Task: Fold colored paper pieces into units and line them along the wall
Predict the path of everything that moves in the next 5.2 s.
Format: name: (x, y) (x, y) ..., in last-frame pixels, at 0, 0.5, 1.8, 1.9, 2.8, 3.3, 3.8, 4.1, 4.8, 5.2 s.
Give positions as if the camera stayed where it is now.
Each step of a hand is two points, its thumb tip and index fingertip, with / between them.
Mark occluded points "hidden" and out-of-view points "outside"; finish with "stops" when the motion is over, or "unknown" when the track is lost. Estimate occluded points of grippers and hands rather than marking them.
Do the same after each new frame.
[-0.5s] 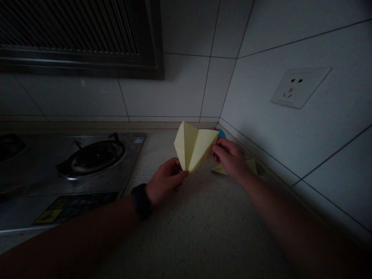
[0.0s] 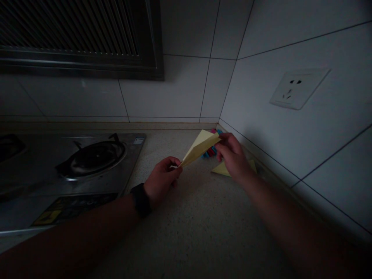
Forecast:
yellow paper airplane: (201, 146) (202, 158) (201, 161) (200, 159) (200, 151) (228, 144) (225, 153) (223, 152) (218, 151) (203, 154)
left hand: (185, 168)/(180, 167) (178, 164)/(176, 164) (179, 165)/(177, 165) (178, 165)/(178, 166) (180, 170)/(181, 165) (184, 175)/(186, 172) (185, 176)/(187, 174) (185, 177)/(187, 175) (185, 176)/(187, 174) (177, 158)/(186, 167)
right hand: (215, 144)/(216, 139) (222, 140)/(217, 138) (210, 145)/(207, 146) (211, 143)/(207, 145) (218, 140)/(216, 137) (224, 136)/(220, 141) (219, 141)/(218, 142) stops

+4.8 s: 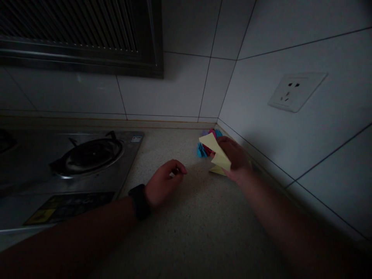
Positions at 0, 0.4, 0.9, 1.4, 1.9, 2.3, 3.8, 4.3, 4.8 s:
yellow paper airplane: (216, 151) (201, 153) (202, 153) (203, 155) (201, 152) (205, 153) (234, 167) (224, 171) (226, 171)
left hand: (183, 176)/(185, 173) (175, 157)/(184, 166) (180, 161)/(182, 171) (174, 156)/(177, 170) (173, 155)/(175, 176) (177, 158)/(180, 174) (187, 168)/(189, 184) (188, 170)/(189, 186) (189, 173)/(190, 188)
right hand: (217, 144)/(218, 143) (217, 143)/(216, 143) (218, 146)/(216, 143) (221, 142)/(214, 140) (214, 146)/(210, 143) (224, 139)/(217, 142) (249, 165)/(242, 161) (229, 170)/(224, 168) (235, 171)/(229, 169)

